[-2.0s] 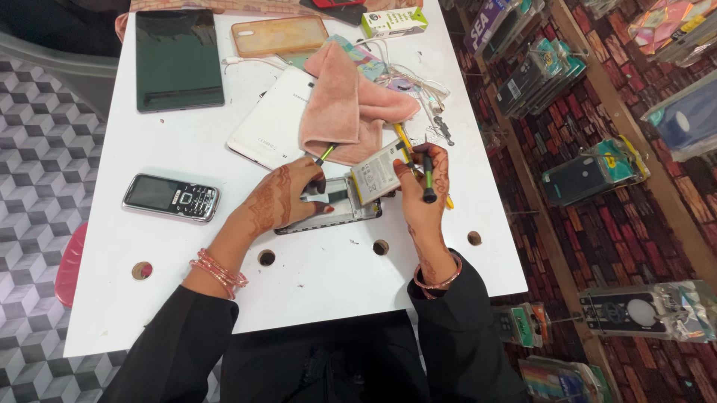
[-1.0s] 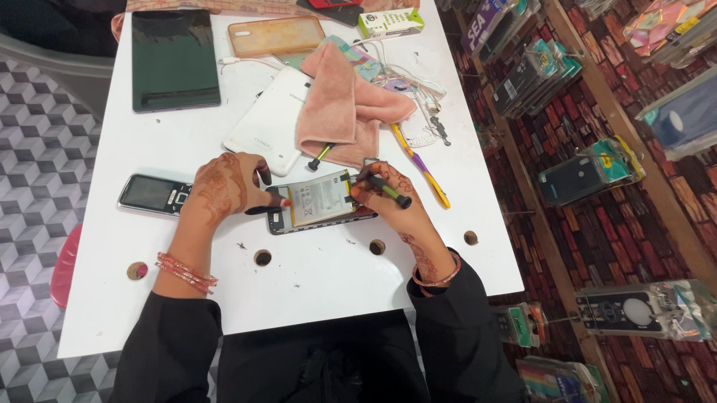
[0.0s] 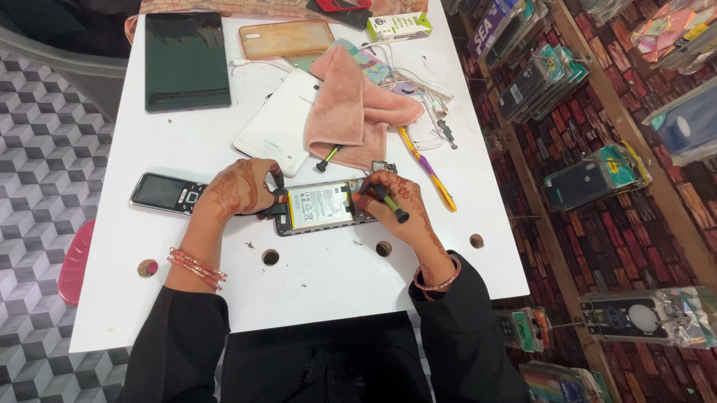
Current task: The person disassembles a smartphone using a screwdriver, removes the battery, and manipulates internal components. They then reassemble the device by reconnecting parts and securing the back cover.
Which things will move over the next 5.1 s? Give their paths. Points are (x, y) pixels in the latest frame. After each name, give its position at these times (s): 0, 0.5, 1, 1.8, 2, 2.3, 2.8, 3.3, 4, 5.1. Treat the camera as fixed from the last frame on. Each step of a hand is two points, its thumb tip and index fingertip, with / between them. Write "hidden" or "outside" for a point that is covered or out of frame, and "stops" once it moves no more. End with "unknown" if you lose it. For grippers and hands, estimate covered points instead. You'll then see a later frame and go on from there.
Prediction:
green and black screwdriver: (388, 200) (382, 208) (373, 213) (368, 221) (377, 213) (398, 184) (402, 182) (393, 187) stops
small phone circuit board: (384, 168) (384, 168) (384, 168) (384, 168) (384, 168) (384, 173) (384, 181) (372, 192) (367, 201) (359, 199)
left hand: (284, 200)/(274, 183) (313, 206)/(275, 187) (315, 205)/(280, 189) (312, 206)/(282, 191) (310, 205)/(283, 190) (299, 146)/(300, 187) (335, 209)/(334, 180) (346, 224)/(357, 188) (346, 227)/(359, 190) (347, 218)/(351, 185)
right hand: (357, 199)/(362, 195) (361, 218)/(357, 208) (365, 209)/(350, 198) (367, 211)/(350, 202) (368, 203)/(351, 196) (384, 176)/(378, 170) (384, 194)/(390, 161) (373, 214)/(377, 165) (374, 224)/(372, 172) (368, 216)/(363, 176)

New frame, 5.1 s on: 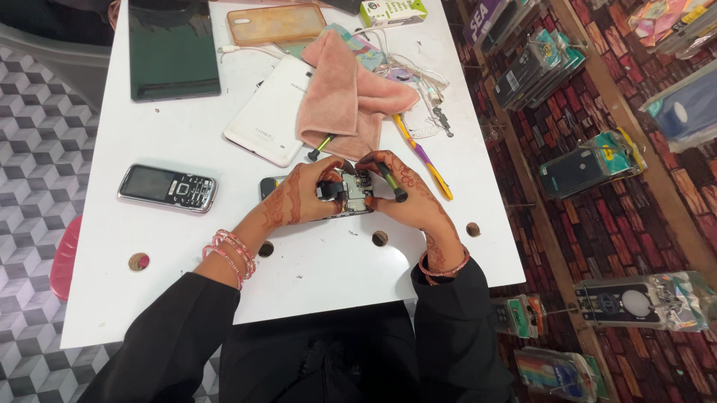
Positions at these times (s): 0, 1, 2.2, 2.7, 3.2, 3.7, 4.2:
green and black screwdriver: (390, 179) (392, 176) (384, 182) (374, 186) (372, 185) (367, 188) (376, 179)
left hand: (343, 208)/(347, 174) (339, 205)/(342, 172) (349, 227)/(344, 167) (336, 206)/(338, 165) (338, 200)/(338, 163) (332, 198)/(341, 164) (331, 197)/(334, 155)
right hand: (364, 206)/(359, 164) (369, 197)/(369, 159) (357, 210)/(361, 168) (352, 204)/(355, 165) (348, 204)/(353, 168) (352, 204)/(347, 169) (353, 178)/(356, 160)

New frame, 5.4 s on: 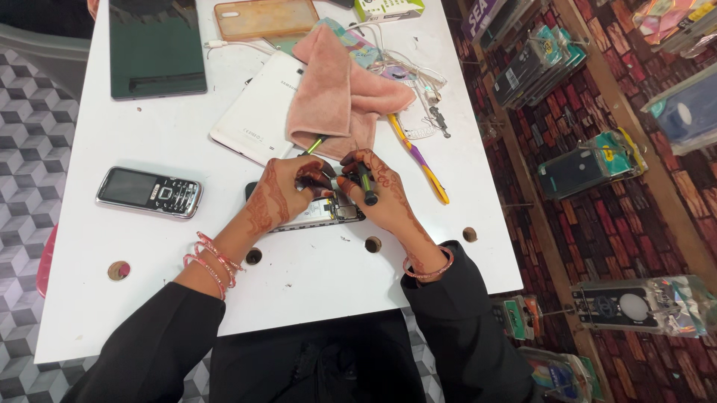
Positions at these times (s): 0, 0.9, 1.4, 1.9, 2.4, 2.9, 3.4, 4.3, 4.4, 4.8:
left hand: (312, 189)/(327, 172) (322, 196)/(323, 178) (324, 200)/(325, 181) (319, 198)/(324, 181) (324, 201)/(321, 180) (325, 216)/(321, 187) (313, 208)/(311, 188) (314, 206)/(314, 192) (311, 202)/(310, 191) (315, 200)/(316, 182)
right hand: (341, 183)/(346, 164) (343, 189)/(343, 165) (336, 197)/(342, 168) (336, 202)/(340, 171) (335, 202)/(343, 168) (343, 197)/(344, 167) stops

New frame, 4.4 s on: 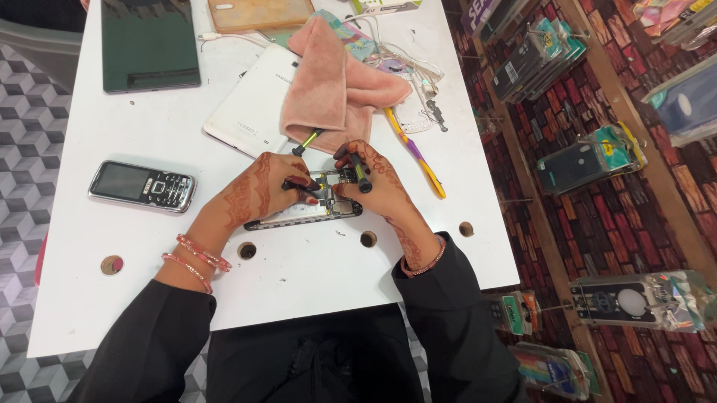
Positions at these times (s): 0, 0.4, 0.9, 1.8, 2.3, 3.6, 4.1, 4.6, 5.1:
left hand: (306, 197)/(305, 185) (310, 195)/(310, 176) (299, 189)/(312, 180) (299, 189)/(314, 182) (314, 200)/(309, 181) (303, 191)/(314, 185) (305, 195)/(318, 189) (309, 196)/(315, 185) (324, 214)/(319, 180)

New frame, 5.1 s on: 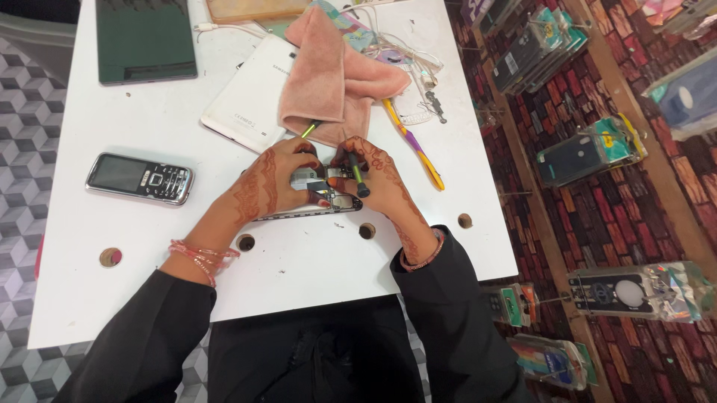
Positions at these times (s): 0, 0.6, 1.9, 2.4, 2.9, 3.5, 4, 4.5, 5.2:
opened smartphone chassis: (303, 194) (301, 218) (331, 208) (325, 209) (332, 195) (325, 190) (323, 197) stops
white and yellow phone battery: (299, 196) (297, 229) (335, 219) (330, 214) (332, 200) (329, 197) (326, 205) (326, 207) (321, 210)
green and black screwdriver: (356, 171) (378, 160) (341, 181) (375, 163) (346, 186) (346, 185) (345, 183) (341, 194) (331, 192)
green and black screwdriver: (308, 130) (308, 130) (308, 130) (298, 131) (303, 135) (293, 135) stops
small phone circuit board: (337, 180) (330, 184) (305, 175) (297, 182) (295, 188) (291, 186) (288, 194) (288, 200) (287, 204)
left hand: (323, 208)/(317, 173) (329, 205)/(300, 142) (299, 159)/(306, 137) (292, 219)/(315, 164) (308, 228)/(309, 134) (288, 210)/(291, 155) (288, 214)/(291, 168) (282, 191)/(289, 166) (288, 203)/(285, 165)
right hand: (331, 185)/(337, 157) (364, 138)/(363, 150) (304, 203)/(314, 160) (357, 138)/(355, 145) (315, 204)/(323, 169) (317, 204)/(321, 173) (317, 196)/(319, 172) (316, 212)/(312, 185) (307, 213)/(306, 178)

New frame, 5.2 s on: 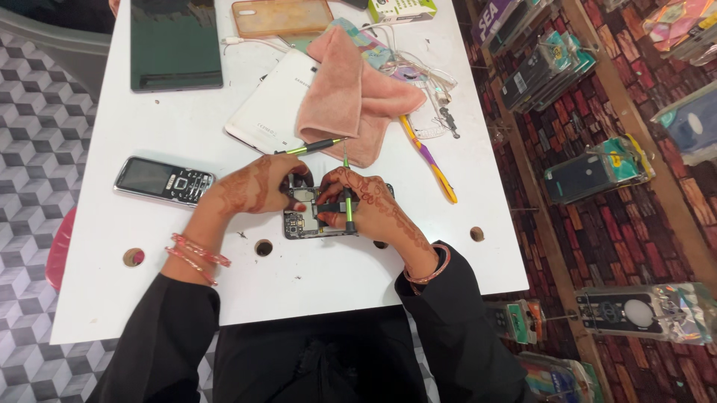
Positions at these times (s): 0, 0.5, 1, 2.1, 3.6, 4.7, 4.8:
green and black screwdriver: (347, 203) (342, 204) (343, 209) (359, 192) (361, 208) (347, 221) (344, 225)
left hand: (304, 211)/(302, 175) (280, 213)/(297, 180) (270, 207)/(294, 179) (279, 209)/(304, 185) (314, 215)/(316, 187) stops
right hand: (323, 222)/(324, 188) (319, 222)/(321, 189) (319, 222)/(318, 197) (336, 185)/(336, 170) (335, 223)/(335, 198) (335, 222)/(327, 216) (334, 226)/(326, 220)

